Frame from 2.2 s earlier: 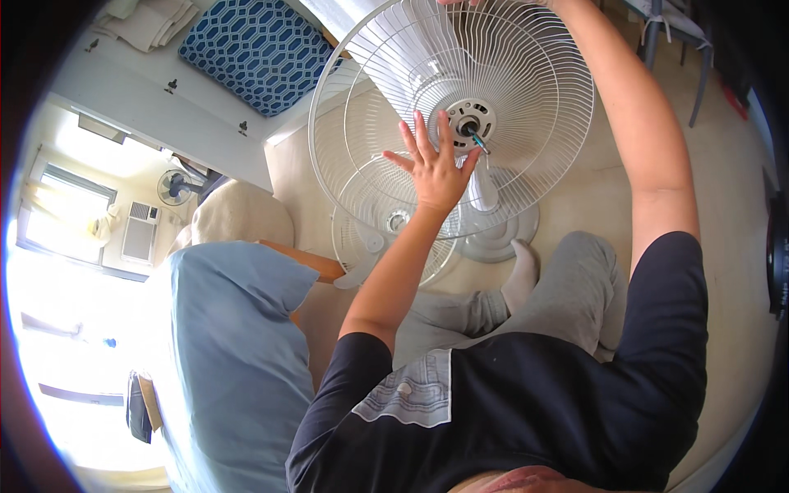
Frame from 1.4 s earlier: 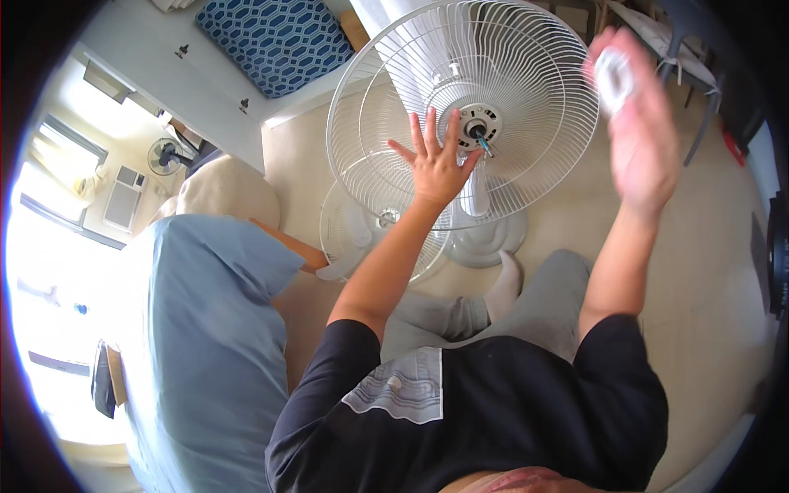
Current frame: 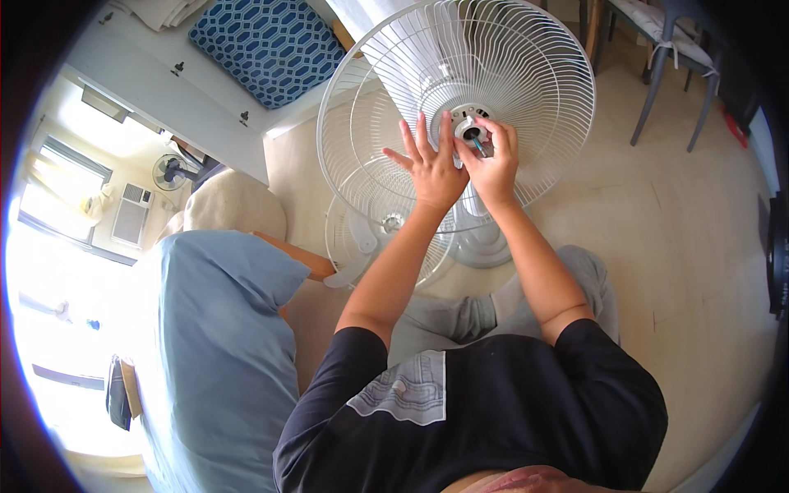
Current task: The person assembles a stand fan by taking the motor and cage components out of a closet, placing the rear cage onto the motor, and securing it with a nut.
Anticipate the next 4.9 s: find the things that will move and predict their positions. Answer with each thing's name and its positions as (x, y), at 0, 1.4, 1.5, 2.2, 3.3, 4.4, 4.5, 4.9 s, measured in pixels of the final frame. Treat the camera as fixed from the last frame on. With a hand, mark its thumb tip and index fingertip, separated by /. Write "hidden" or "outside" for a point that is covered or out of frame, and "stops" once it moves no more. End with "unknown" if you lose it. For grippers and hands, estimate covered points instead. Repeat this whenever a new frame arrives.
white plastic lock nut: (472, 134) (472, 133) (473, 132) (474, 132) (473, 133) (474, 129) (470, 133) (487, 125)
left hand: (460, 144)/(448, 115) (466, 148)/(451, 115) (466, 148)/(451, 115) (469, 149)/(451, 115) (479, 152)/(452, 116) (473, 150)/(452, 115) (469, 151)/(449, 116) (404, 192)/(341, 191)
right hand: (458, 141)/(477, 118) (464, 143)/(482, 121) (463, 143)/(484, 123) (467, 167)/(485, 135) (490, 161)/(489, 117) (474, 144)/(491, 122) (470, 141)/(482, 117) (474, 138)/(497, 131)

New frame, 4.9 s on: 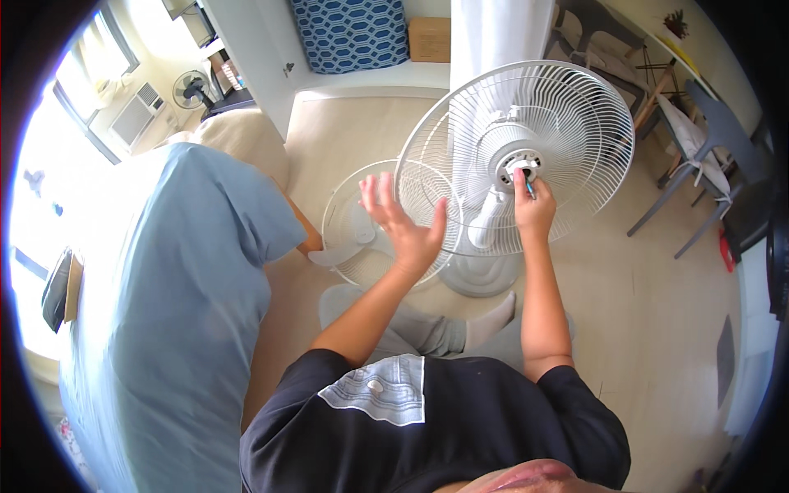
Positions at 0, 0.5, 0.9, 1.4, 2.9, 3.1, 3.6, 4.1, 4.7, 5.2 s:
left hand: (441, 198)/(390, 172) (410, 184)/(417, 181) (408, 185)/(415, 182) (408, 184)/(419, 183) (409, 183)/(421, 184) unknown
right hand: (509, 177)/(530, 178) (516, 186)/(536, 176) (512, 175)/(532, 170) (510, 179)/(530, 173) (517, 176)/(540, 164) (510, 178)/(532, 158) (509, 171)/(532, 157) (514, 166)/(538, 158) (512, 172)/(531, 156) (512, 174)/(531, 169)

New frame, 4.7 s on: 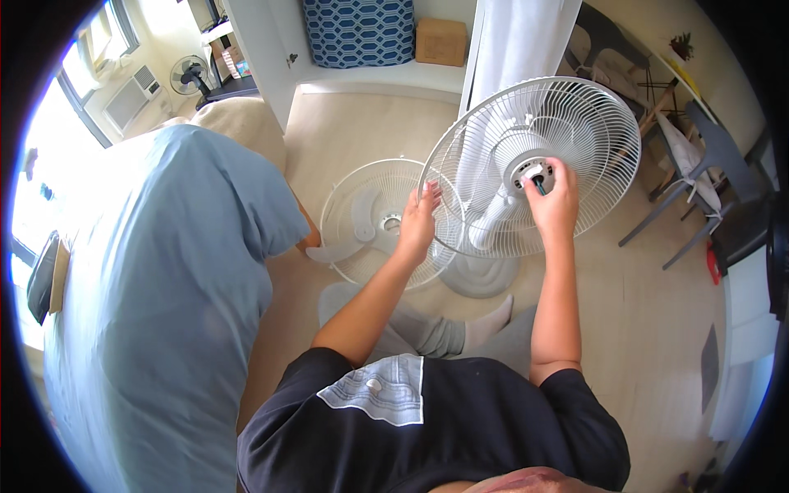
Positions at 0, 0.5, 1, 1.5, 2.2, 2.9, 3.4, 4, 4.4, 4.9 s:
left hand: (426, 183)/(434, 183) (419, 183)/(427, 184) (418, 183)/(425, 185) (418, 182)/(424, 182) (507, 176)/(510, 189) (516, 163)/(519, 189) (522, 156)/(520, 178) (512, 173)/(526, 191) (514, 169)/(522, 188) (524, 162)/(521, 184)
right hand: (526, 180)/(545, 166) (524, 182)/(541, 179) (524, 170)/(545, 167) (520, 176)/(541, 171) (535, 162)/(533, 177) (540, 173)/(528, 175) (531, 180)/(519, 183) (533, 163)/(543, 180) (533, 164)/(535, 184) (541, 164)/(531, 183)

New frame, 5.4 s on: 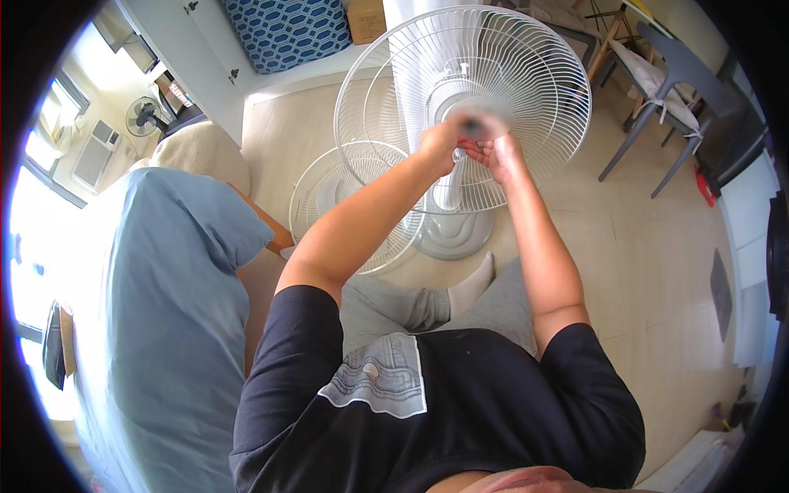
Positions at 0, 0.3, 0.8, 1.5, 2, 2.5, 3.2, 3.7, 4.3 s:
white three-blade fan propeller: (325, 197) (329, 206) (331, 213) (333, 217) (316, 214) (300, 262) (442, 254) (581, 205) (561, 203)
left hand: (467, 109)/(465, 129) (466, 109)/(466, 128) (462, 127)/(461, 139) (338, 219)/(323, 223) (325, 223)/(324, 225) (291, 253)/(304, 257) (449, 264)/(451, 243) (444, 152)/(455, 155) (476, 134)/(484, 140)
right hand: (485, 113)/(474, 132) (488, 114)/(470, 131) (486, 117)/(469, 133) (398, 230)/(387, 214) (396, 224)/(392, 209) (382, 244)/(376, 232) (462, 281)/(459, 235) (608, 238)/(583, 195) (601, 230)/(561, 196)

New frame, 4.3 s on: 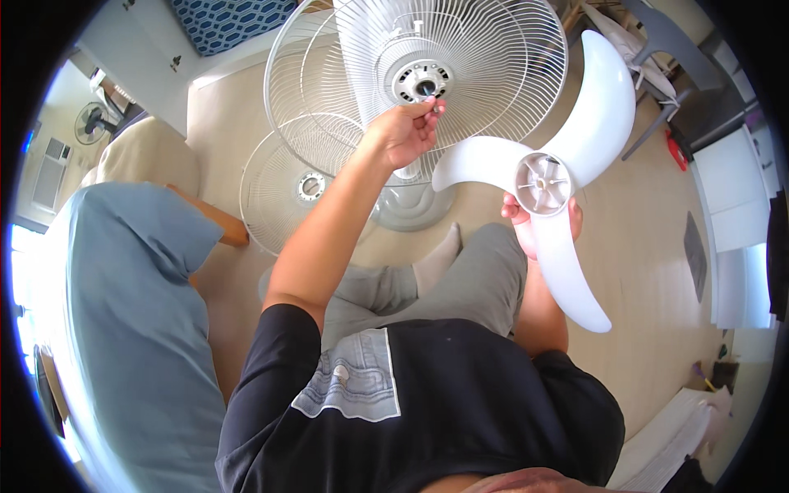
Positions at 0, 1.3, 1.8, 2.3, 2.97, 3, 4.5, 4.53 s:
white three-blade fan propeller: (542, 184) (494, 139) (489, 136) (488, 133) (475, 113) (474, 113) (445, 99) (445, 99)
white wire rear fan cage: (417, 74) (390, 74) (370, 70) (373, 75) (384, 76) (385, 77) (411, 78) (411, 78)
left hand: (432, 98)/(442, 103) (308, 123)/(288, 103) (292, 128)/(241, 104) (321, 130)/(309, 92) (324, 129)/(311, 90) (324, 129)/(310, 89) (311, 215)/(300, 215) (317, 217)/(307, 217)
right hand: (579, 201)/(532, 164) (500, 149)/(518, 124) (495, 148)/(508, 120) (482, 143)/(514, 119) (454, 124)/(499, 102) (453, 123)/(498, 101) (472, 186)/(477, 169) (464, 191)/(468, 175)

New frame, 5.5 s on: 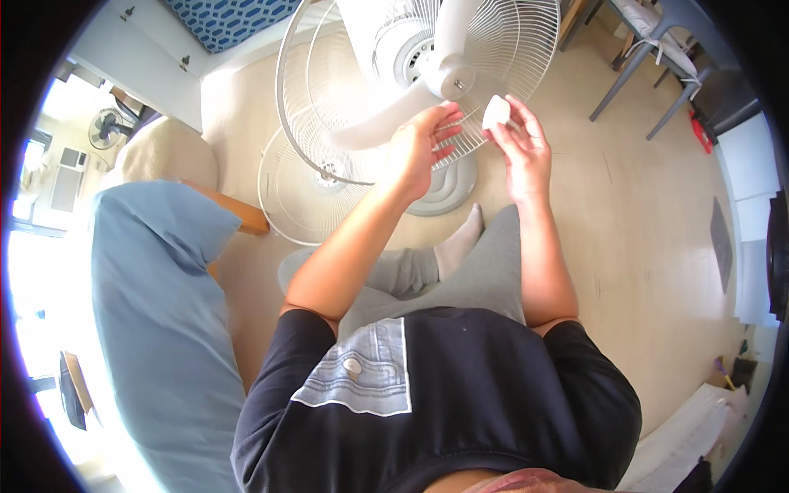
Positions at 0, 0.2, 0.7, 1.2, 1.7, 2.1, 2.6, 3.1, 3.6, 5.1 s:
white three-blade fan propeller: (452, 78) (438, 78) (436, 78) (434, 75) (435, 76) (438, 78) (440, 77) (434, 77) (437, 75) (444, 81)
small white blade cap: (496, 113) (466, 91) (459, 90) (458, 89) (457, 90) (456, 91) (464, 88) (460, 86) stops
left hand: (443, 103)/(458, 110) (432, 77)/(468, 102) (422, 78)/(462, 99) (426, 75)/(460, 90) (429, 75)/(467, 94) (428, 72)/(470, 91) (428, 71)/(473, 92) (423, 72)/(468, 95) (423, 71)/(469, 94) (434, 64)/(473, 86)
right hand: (496, 124)/(509, 98) (459, 105)/(484, 79) (452, 105)/(476, 80) (451, 103)/(476, 78) (450, 110)/(467, 77) (447, 108)/(465, 78) (438, 125)/(450, 101) (445, 111)/(460, 108) (439, 122)/(451, 119) (444, 94)/(465, 75)

